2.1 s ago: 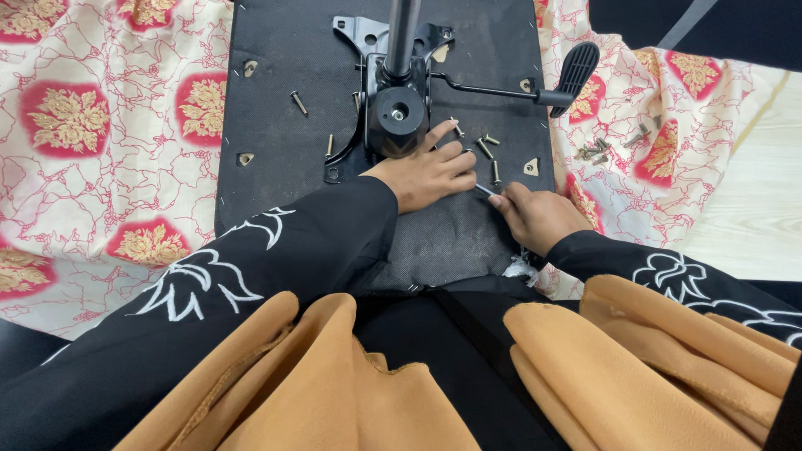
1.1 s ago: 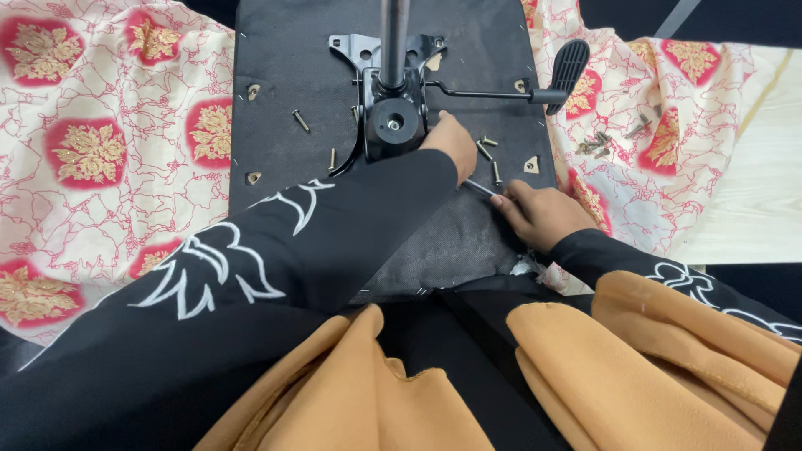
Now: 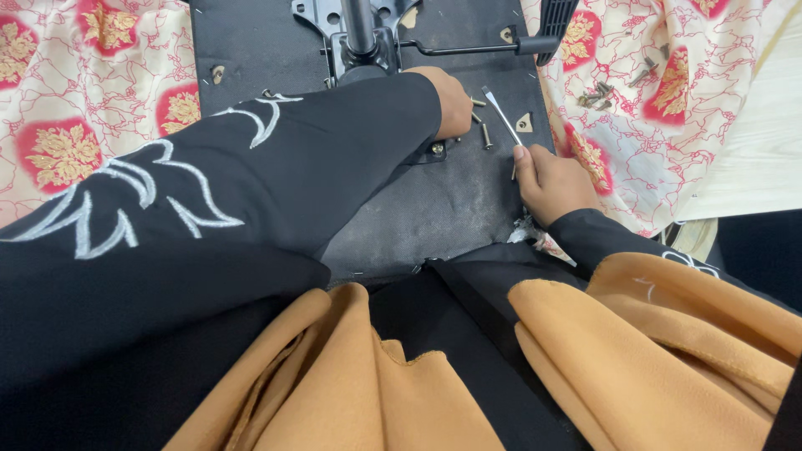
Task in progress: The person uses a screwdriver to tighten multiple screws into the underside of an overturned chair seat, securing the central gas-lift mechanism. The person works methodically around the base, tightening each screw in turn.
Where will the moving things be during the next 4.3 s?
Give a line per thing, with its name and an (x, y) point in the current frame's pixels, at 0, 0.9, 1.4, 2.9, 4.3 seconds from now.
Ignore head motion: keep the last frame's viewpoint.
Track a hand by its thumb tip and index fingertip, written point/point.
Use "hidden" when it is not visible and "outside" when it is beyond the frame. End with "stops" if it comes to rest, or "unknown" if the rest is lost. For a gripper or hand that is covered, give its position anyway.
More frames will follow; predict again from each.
flat-head screwdriver: (513, 134) (508, 129) (507, 127) (505, 135) (484, 152)
black gas-lift mechanism with lever: (366, 65) (357, 79) (357, 72) (370, 68) (357, 70)
left hand: (434, 125)/(437, 121) (406, 111)/(360, 56) (397, 106)/(359, 55) (410, 102)/(373, 49) (391, 115)/(355, 57)
right hand: (519, 151)/(527, 173) (512, 147)/(528, 169) (513, 148)/(527, 170) (509, 153)/(525, 170) (493, 167)/(512, 179)

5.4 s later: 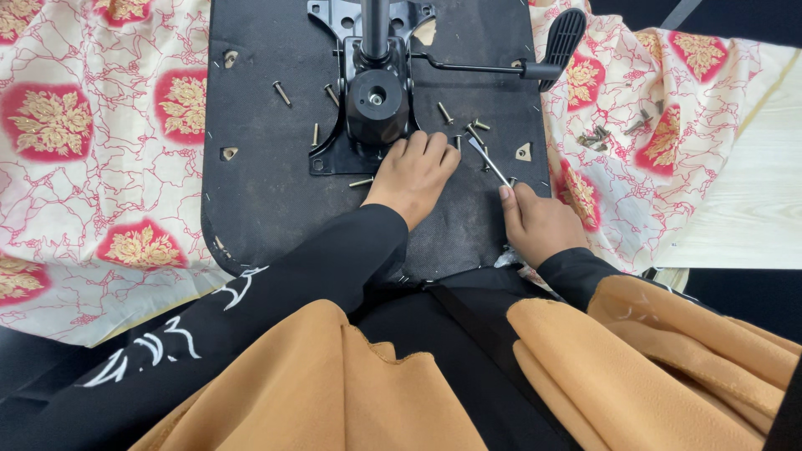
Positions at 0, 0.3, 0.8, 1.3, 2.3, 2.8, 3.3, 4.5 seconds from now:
left hand: (439, 166)/(448, 151) (440, 165)/(436, 156) (443, 169)/(431, 153) (444, 167)/(431, 159) (440, 169)/(429, 155) (450, 159)/(431, 157) (445, 173)/(432, 160) (434, 169)/(431, 164)

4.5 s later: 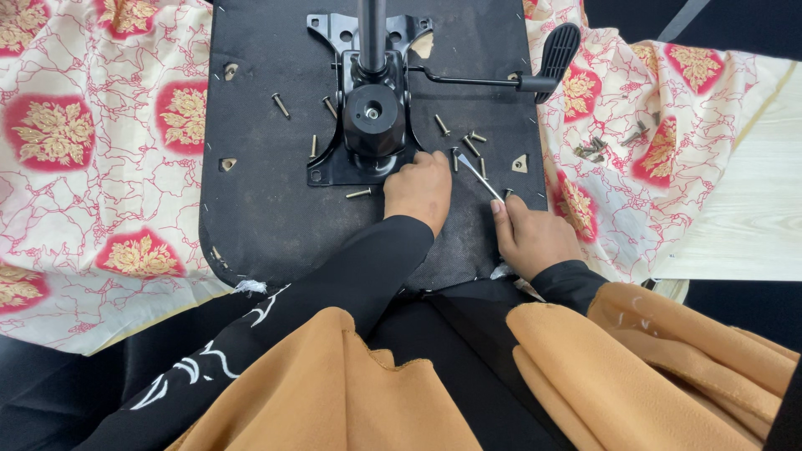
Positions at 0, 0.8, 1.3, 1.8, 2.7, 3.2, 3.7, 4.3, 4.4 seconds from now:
left hand: (432, 178)/(430, 174) (437, 184)/(433, 166) (439, 182)/(434, 166) (441, 178)/(431, 168) (443, 178)/(432, 167) (452, 172)/(434, 167) (450, 174)/(433, 170) (445, 182)/(434, 164) (441, 181)/(437, 164)

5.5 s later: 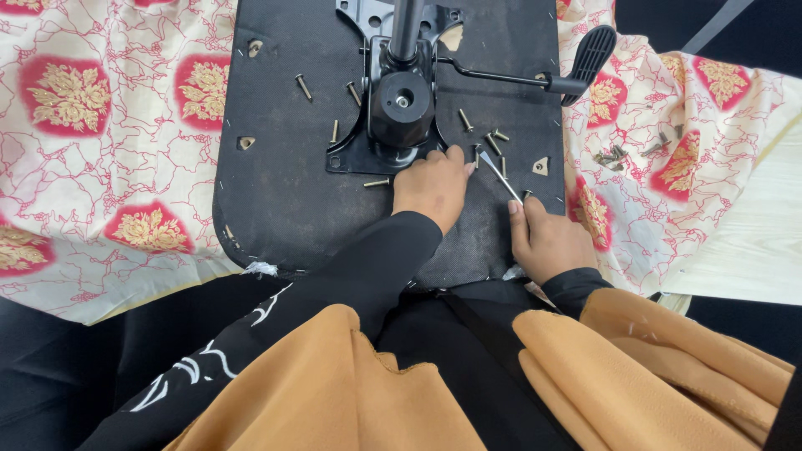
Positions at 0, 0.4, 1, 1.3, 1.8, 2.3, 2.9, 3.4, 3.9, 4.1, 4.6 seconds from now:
flat-head screwdriver: (511, 190) (508, 191) (500, 182) (500, 181) (502, 177) (495, 178) stops
left hand: (468, 169)/(451, 165) (463, 173)/(449, 171) (449, 180)/(452, 162) (458, 170)/(445, 171) (446, 189)/(440, 171) (452, 182)/(441, 166) (464, 165)/(445, 169) (468, 163)/(446, 177) (451, 174)/(446, 164) (468, 165)/(450, 168) (451, 177)/(446, 170)
right hand: (515, 207)/(530, 220) (510, 205)/(526, 224) (500, 200)/(518, 210) (499, 198)/(516, 208) (499, 201)/(517, 205) (500, 200)/(516, 189) (489, 195)/(511, 197) stops

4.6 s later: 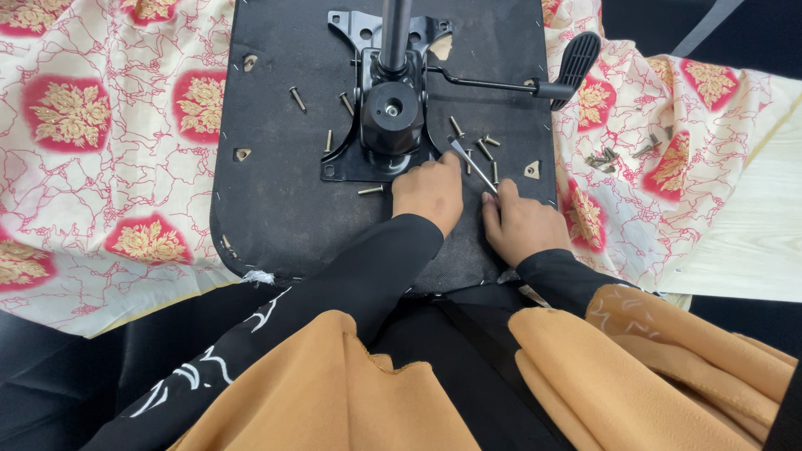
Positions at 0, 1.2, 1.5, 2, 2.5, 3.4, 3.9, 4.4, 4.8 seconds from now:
left hand: (446, 180)/(441, 174) (457, 178)/(440, 168) (448, 176)/(443, 165) (458, 182)/(451, 161) (459, 175)/(448, 163) (455, 169)/(452, 160) (461, 171)/(445, 159) (456, 171)/(456, 165) (466, 176)/(456, 160)

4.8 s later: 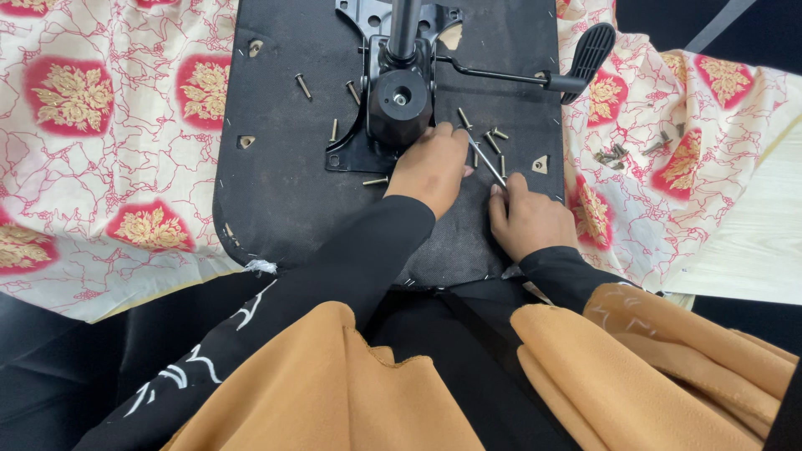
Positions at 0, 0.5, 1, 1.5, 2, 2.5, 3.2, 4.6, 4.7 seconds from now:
flat-head screwdriver: (495, 173) (495, 174) (495, 174) (494, 172) (495, 173) (495, 173) (496, 176) (513, 177) (516, 186)
left hand: (470, 172)/(461, 155) (456, 165)/(456, 155) (464, 178)/(463, 158) (455, 163)/(461, 152) (461, 167)/(454, 159) (457, 168)/(458, 156) (455, 167)/(459, 155) (463, 178)/(458, 161) (463, 176)/(457, 160)
right hand: (494, 190)/(515, 196) (494, 193)/(514, 197) (495, 192)/(514, 197) (494, 191)/(513, 195) (494, 191)/(514, 196) (494, 191)/(514, 196) (496, 193)/(515, 197) (513, 191)/(515, 203) (520, 205)/(524, 211)

